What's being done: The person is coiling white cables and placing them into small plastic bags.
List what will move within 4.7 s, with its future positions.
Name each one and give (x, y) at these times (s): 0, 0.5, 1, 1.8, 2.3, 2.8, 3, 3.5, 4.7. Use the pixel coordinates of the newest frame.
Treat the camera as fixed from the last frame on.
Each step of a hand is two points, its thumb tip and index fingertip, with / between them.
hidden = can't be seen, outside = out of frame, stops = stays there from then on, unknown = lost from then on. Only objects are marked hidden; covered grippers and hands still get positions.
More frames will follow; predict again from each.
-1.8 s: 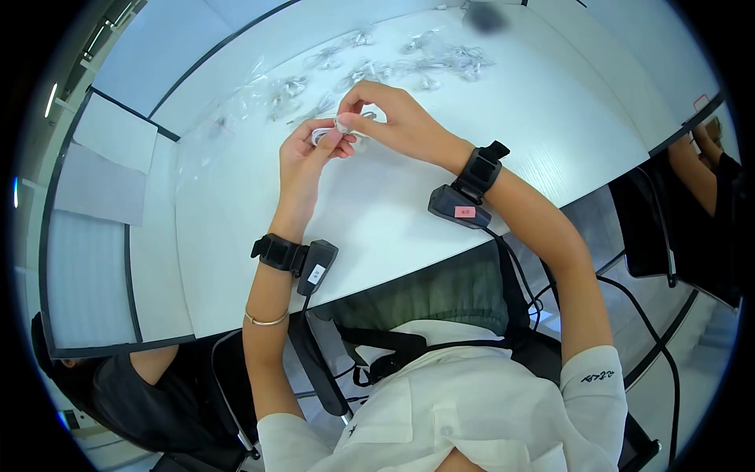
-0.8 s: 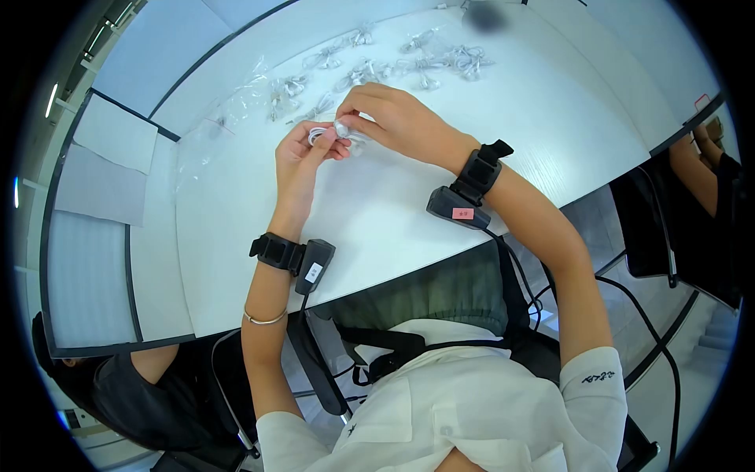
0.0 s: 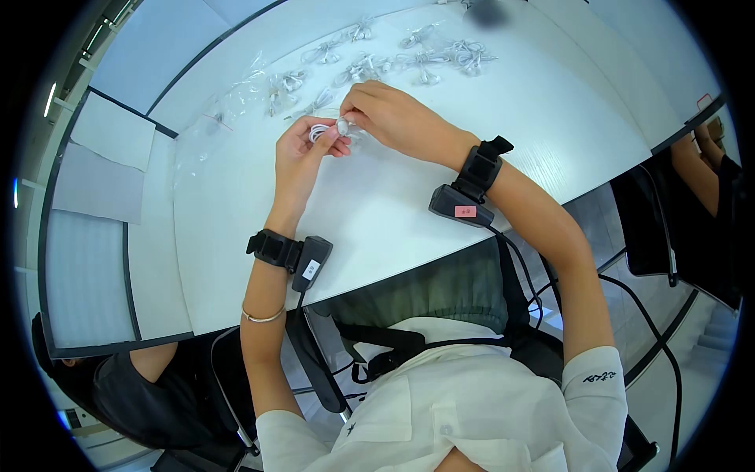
coiled white cable: (340, 127) (341, 127) (337, 122) (340, 127) (340, 129) (315, 111) (316, 107) (310, 116) (350, 137)
left hand: (334, 126)/(338, 124) (337, 129)/(339, 126) (330, 126)/(338, 118) (335, 127)/(336, 116) (334, 128)/(335, 116) (302, 119)/(305, 105) (302, 118)/(307, 106) (297, 118)/(303, 105) (341, 137)/(350, 124)
right hand: (355, 118)/(352, 113) (353, 118)/(353, 113) (349, 114)/(348, 110) (344, 122)/(345, 118) (347, 121)/(345, 117) (353, 111)/(340, 99) (349, 113)/(339, 93) (344, 112)/(344, 100) (356, 122)/(354, 121)

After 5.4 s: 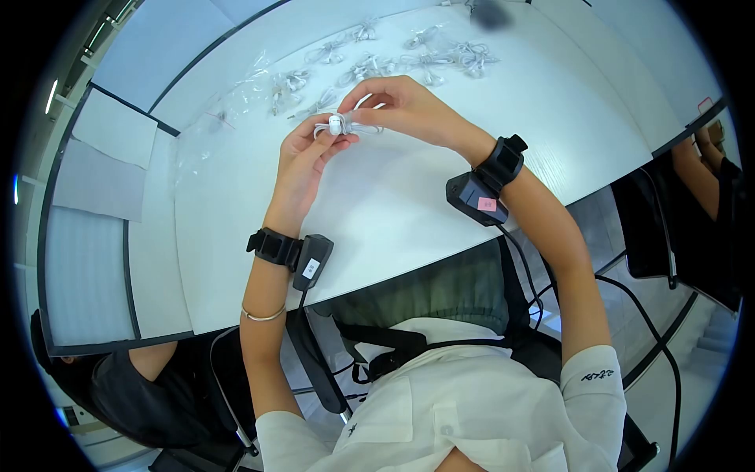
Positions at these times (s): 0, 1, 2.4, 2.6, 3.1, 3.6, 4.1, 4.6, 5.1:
right hand: (358, 120)/(347, 112) (351, 126)/(349, 116) (356, 127)/(355, 115) (356, 128)/(356, 117) (353, 131)/(359, 120) (349, 124)/(349, 111) (358, 124)/(361, 116) (355, 130)/(368, 118) (353, 127)/(359, 113)

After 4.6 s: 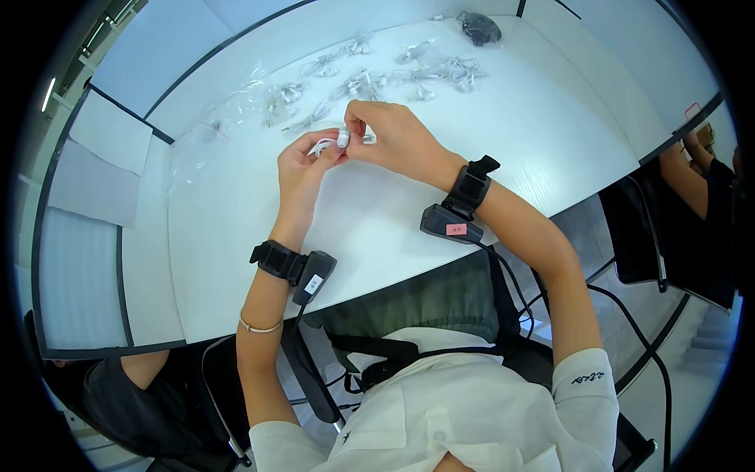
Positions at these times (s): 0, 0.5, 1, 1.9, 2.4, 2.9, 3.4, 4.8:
coiled white cable: (343, 139) (340, 142) (338, 139) (330, 135) stops
right hand: (350, 144)/(363, 132) (348, 141)/(354, 127) (348, 142)/(349, 132) (341, 129)/(343, 123) stops

